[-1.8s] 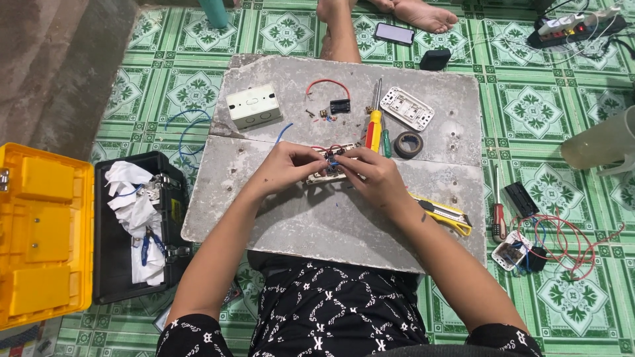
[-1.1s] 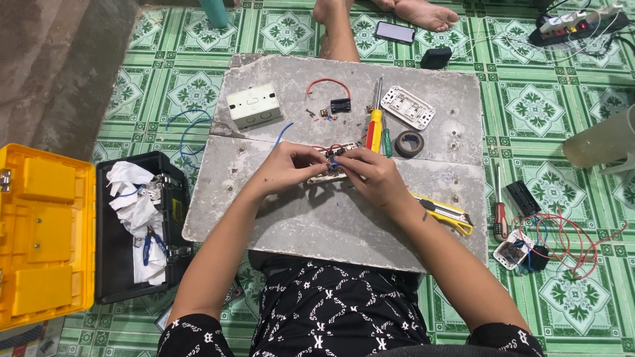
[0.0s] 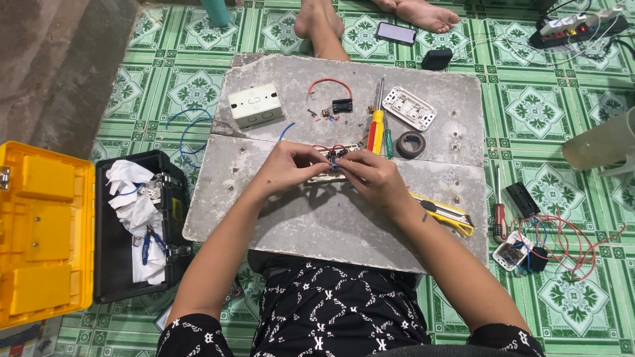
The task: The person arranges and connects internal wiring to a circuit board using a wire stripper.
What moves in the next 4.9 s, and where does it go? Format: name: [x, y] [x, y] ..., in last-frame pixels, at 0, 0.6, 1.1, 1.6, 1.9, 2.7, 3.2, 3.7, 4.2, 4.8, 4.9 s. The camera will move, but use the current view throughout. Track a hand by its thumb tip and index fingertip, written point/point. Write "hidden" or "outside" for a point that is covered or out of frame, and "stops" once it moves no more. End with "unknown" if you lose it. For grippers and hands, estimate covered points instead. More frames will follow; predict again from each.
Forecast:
left hand: [321, 169]/[327, 165] [321, 169]/[327, 164] [323, 170]/[330, 167] [326, 163]/[333, 164] [323, 169]/[332, 165] [329, 165]/[329, 175] [327, 169]/[330, 181] [330, 172]/[332, 178] [329, 166]/[327, 168] [336, 159]/[331, 159] [332, 158]/[328, 158]

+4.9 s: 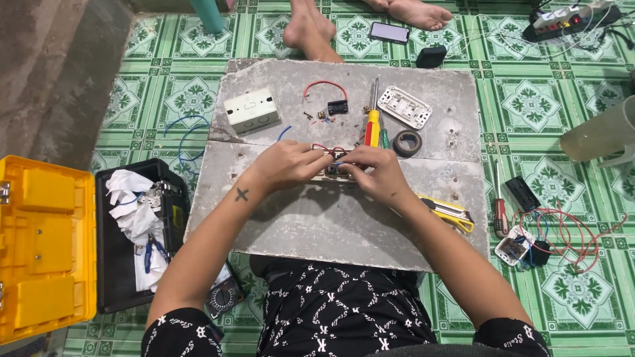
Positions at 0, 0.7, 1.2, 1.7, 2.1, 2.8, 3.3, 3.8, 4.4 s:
left hand: [325, 158]/[322, 158] [328, 166]/[316, 184] [325, 167]/[328, 179] [327, 166]/[333, 166] [326, 165]/[332, 161] [323, 158]/[327, 178] [328, 167]/[325, 182] [331, 170]/[333, 179] [332, 168]/[331, 168]

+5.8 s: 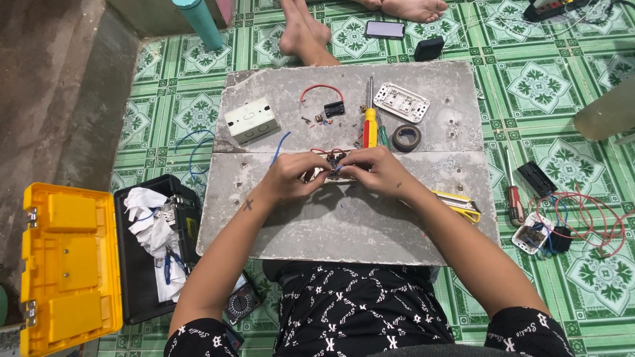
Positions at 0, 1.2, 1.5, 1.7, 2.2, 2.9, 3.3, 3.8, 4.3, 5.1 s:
left hand: [325, 169]/[330, 167] [326, 170]/[330, 174] [327, 169]/[327, 186] [327, 174]/[328, 191] [328, 170]/[328, 175] [328, 168]/[327, 166] [315, 160]/[323, 172] [324, 171]/[324, 186] [326, 173]/[325, 175] [325, 171]/[327, 166]

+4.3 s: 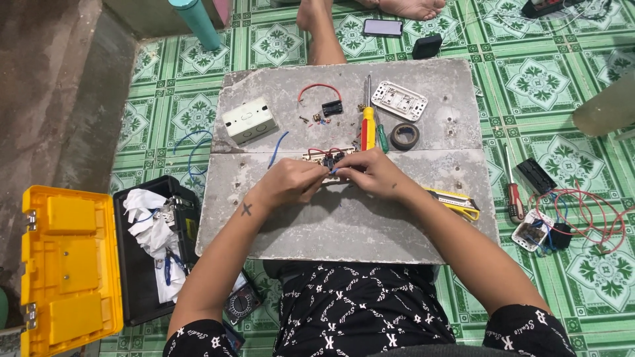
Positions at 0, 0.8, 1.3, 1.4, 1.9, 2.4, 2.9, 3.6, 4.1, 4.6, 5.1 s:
left hand: [324, 173]/[324, 175] [323, 171]/[325, 166] [318, 167]/[325, 188] [320, 169]/[328, 188] [324, 179]/[325, 190] [324, 179]/[328, 187] [326, 176]/[332, 175] [328, 167]/[332, 158] [326, 165]/[329, 160] [326, 164]/[330, 160] [324, 173]/[330, 172]

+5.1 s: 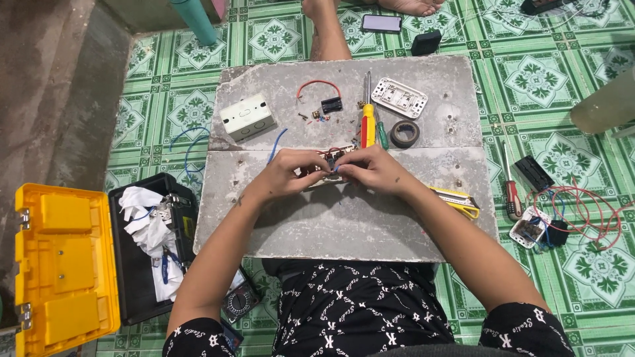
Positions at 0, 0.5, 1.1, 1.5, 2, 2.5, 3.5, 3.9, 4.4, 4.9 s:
left hand: [324, 171]/[330, 170] [323, 185]/[330, 186] [322, 181]/[328, 178] [324, 159]/[328, 155] [327, 155]/[328, 151] stops
right hand: [344, 169]/[335, 172] [339, 180]/[333, 181] [338, 177]/[329, 176] [340, 160]/[331, 154] [340, 156]/[332, 147] stops

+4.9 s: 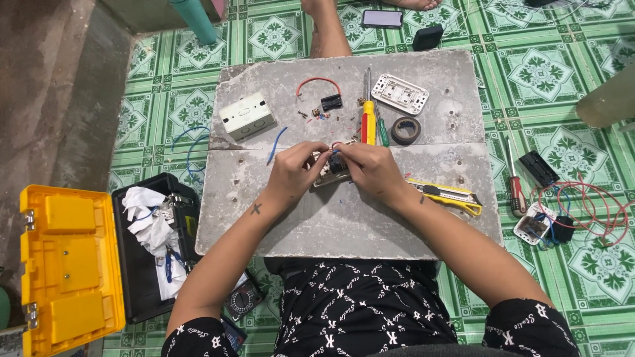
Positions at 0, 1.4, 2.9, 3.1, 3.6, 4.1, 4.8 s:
left hand: [327, 151]/[327, 149] [327, 158]/[328, 153] [327, 156]/[332, 153] [326, 156]/[333, 154] [325, 156]/[327, 150] [325, 160]/[327, 156] [325, 165]/[328, 173]
right hand: [340, 153]/[334, 145] [339, 158]/[332, 147] [340, 161]/[334, 151] [341, 161]/[333, 152] [339, 160]/[332, 149] [339, 161]/[333, 150] [337, 166]/[331, 157]

